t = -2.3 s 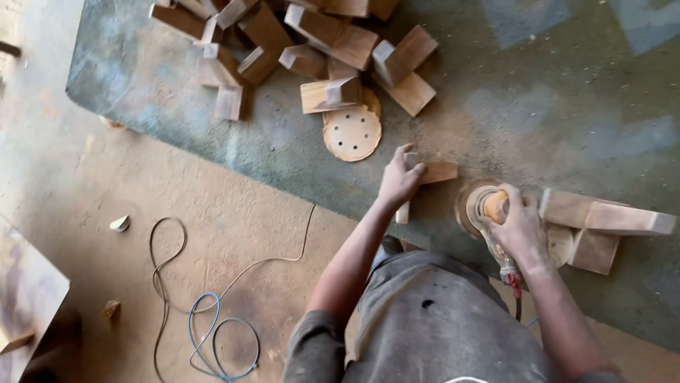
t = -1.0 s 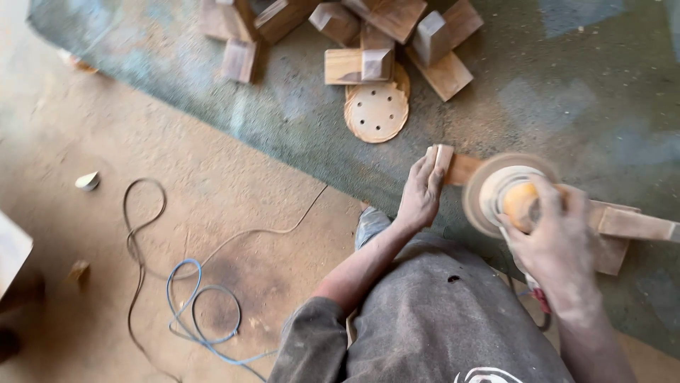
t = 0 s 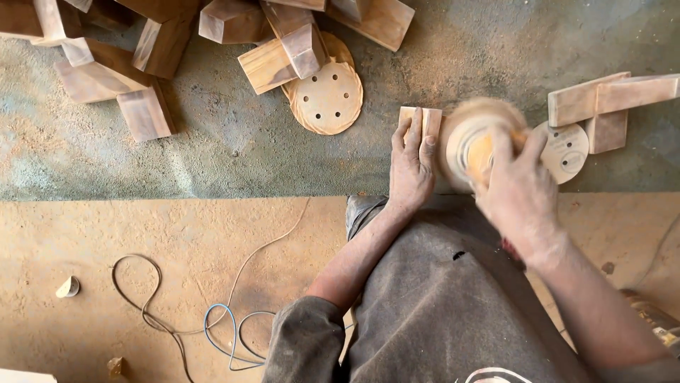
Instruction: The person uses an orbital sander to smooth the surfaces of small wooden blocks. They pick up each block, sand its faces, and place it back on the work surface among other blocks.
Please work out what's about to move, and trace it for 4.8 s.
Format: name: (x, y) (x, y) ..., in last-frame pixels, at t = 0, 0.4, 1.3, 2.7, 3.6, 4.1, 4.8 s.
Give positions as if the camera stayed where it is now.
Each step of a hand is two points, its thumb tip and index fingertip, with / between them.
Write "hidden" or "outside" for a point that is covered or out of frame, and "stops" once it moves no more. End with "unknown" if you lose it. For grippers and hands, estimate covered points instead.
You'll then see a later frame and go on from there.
orange orbital sander: (480, 151) (525, 139) (513, 162) (527, 172) (561, 179) (575, 172) (501, 117)
wooden leg block with L-shaped base: (427, 123) (441, 131) (439, 136) (443, 148) (414, 137) (437, 135) (443, 120)
left hand: (431, 138)/(417, 112) (431, 140)/(419, 114) (430, 147)/(420, 121) (428, 156)/(419, 130) (412, 185)/(383, 143) (435, 158)/(418, 125) (433, 156)/(427, 126)
right hand: (472, 174)/(500, 126) (515, 170)/(546, 115) (513, 194)/(526, 141) (544, 208)/(558, 168) (544, 202)/(592, 158) (556, 203)/(606, 142) (486, 147)/(530, 83)

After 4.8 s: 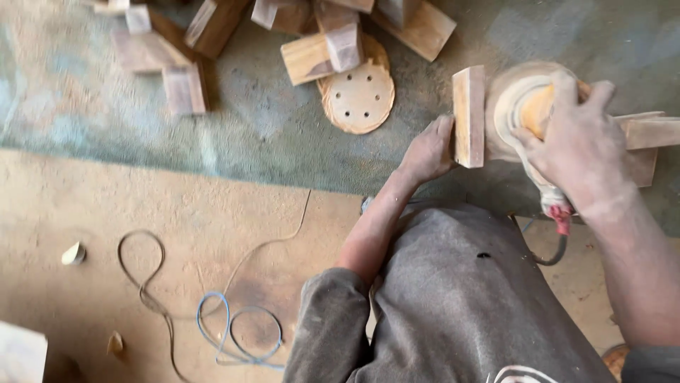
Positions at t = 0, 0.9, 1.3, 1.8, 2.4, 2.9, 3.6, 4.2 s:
orange orbital sander: (531, 110) (542, 120) (586, 178) (592, 164) (588, 174) (551, 149) (545, 161) (597, 175)
wooden leg block with L-shaped base: (471, 117) (475, 123) (494, 135) (481, 145) (491, 138) (489, 136) (474, 139) (461, 120)
left hand: (457, 151)/(455, 121) (455, 158)/(457, 124) (459, 168)/(459, 124) (463, 168)/(455, 131) (468, 169)/(462, 130) (465, 171)/(462, 128) (455, 173)/(455, 129) (405, 119)/(436, 86)
right hand: (513, 138)/(563, 78) (531, 155)/(566, 101) (575, 208)/(614, 156) (578, 196)/(612, 144) (591, 210)/(615, 171) (563, 189)/(574, 143) (558, 204)/(561, 153) (577, 193)/(633, 160)

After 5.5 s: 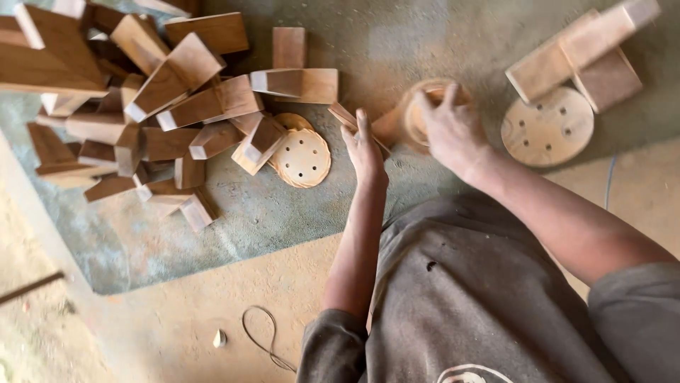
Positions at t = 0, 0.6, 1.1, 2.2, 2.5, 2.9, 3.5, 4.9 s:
orange orbital sander: (430, 115) (407, 92) (423, 94) (436, 113) (428, 120) (431, 112) (487, 116) (423, 104)
wooden leg block with L-shaped base: (377, 128) (372, 138) (370, 141) (378, 136) (378, 138) (381, 135) (407, 141) (398, 103)
left hand: (360, 110)/(341, 122) (366, 117)/(341, 132) (367, 120)/(342, 131) (377, 136)/(342, 132) (378, 135)/(343, 133) (380, 132)/(345, 130) (427, 176)/(374, 149) (417, 139)/(364, 118)
right hand: (436, 128)/(425, 89) (422, 104)/(396, 73) (432, 111)/(408, 78) (441, 136)/(436, 90) (439, 146)/(428, 100) (433, 137)/(427, 90) (484, 147)/(491, 84) (432, 133)/(420, 79)

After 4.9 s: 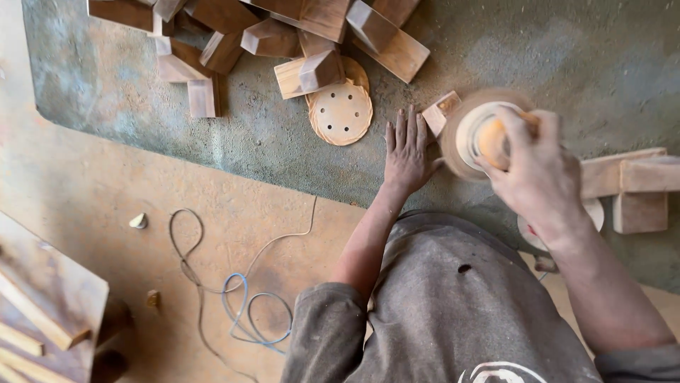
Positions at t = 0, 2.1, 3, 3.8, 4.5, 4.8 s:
orange orbital sander: (491, 136) hidden hidden (582, 343) (634, 267) (624, 254)
wooden leg block with L-shaped base: (443, 114) (479, 132) outside stops
pale wooden leg block: (635, 183) (635, 183) (635, 183) (630, 187) (497, 126) (497, 126)
loose sanding disc: (588, 217) (588, 217) (588, 217) (588, 217) (588, 217) (542, 224)
left hand: (449, 159)/(418, 110) (420, 144)/(432, 106) (412, 220)/(419, 198) (563, 206)/(597, 149) (456, 196)/(442, 161) (500, 243)/(525, 218)

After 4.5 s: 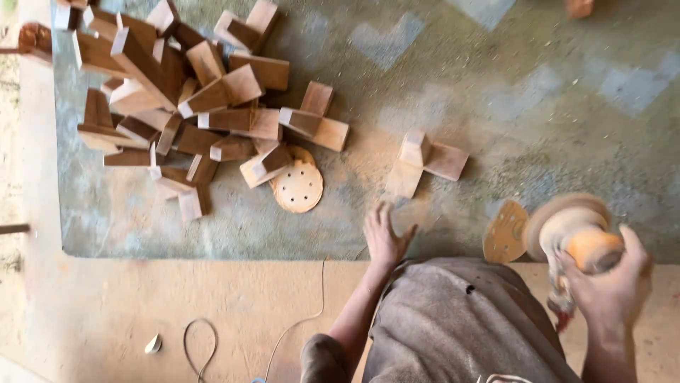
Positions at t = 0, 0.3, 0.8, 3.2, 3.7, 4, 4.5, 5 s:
orange orbital sander: (579, 239) (562, 230) (629, 274) hidden hidden (649, 228) (468, 204) (441, 206)
loose sanding disc: (506, 231) (493, 227) (500, 214) (513, 181) stops
dark orange-brown wooden leg block: (579, 7) hidden hidden outside (444, 110) (373, 186) (383, 193) (381, 199)
left hand: (415, 224)/(391, 199) (470, 256)/(481, 227) (471, 238)/(487, 223) outside (432, 130)/(433, 134) (369, 212)/(345, 210) (394, 193)/(369, 172) (395, 164)/(394, 157)
right hand: (559, 255)/(623, 240) (544, 250)/(603, 229) (601, 282)/(679, 279) unknown

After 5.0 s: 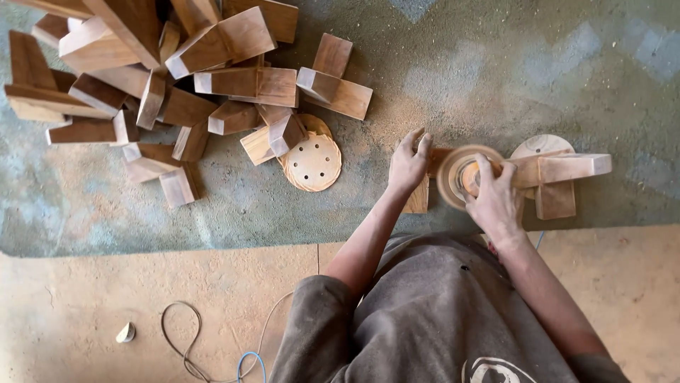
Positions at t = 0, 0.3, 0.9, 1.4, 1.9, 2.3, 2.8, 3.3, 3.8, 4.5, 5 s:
orange orbital sander: (473, 178) (464, 171) (462, 158) (461, 157) (458, 152) (457, 177) (479, 186) (468, 169) (464, 161) (448, 147) (460, 147)
dark orange-brown wooden leg block: (427, 176) (423, 187) (424, 187) (423, 189) (422, 191) (420, 193) (411, 172) stops
left hand: (427, 134)/(419, 126) (429, 142)/(426, 130) (430, 145)/(426, 130) (428, 145)/(423, 132) (428, 147)/(421, 134) (433, 144)/(421, 132) (479, 214)/(453, 173) (519, 201)/(455, 161) (510, 190)/(444, 159) (488, 172)/(433, 153) (519, 165)/(458, 141)
right hand: (463, 195)/(479, 154) (458, 189)/(471, 147) (468, 178)/(469, 139) (467, 176)/(467, 138) (465, 173)/(466, 135) (465, 198)/(465, 161) (473, 209)/(493, 166) (469, 191)/(468, 170) (464, 179)/(463, 166) (455, 171)/(451, 150) (470, 173)/(469, 131)

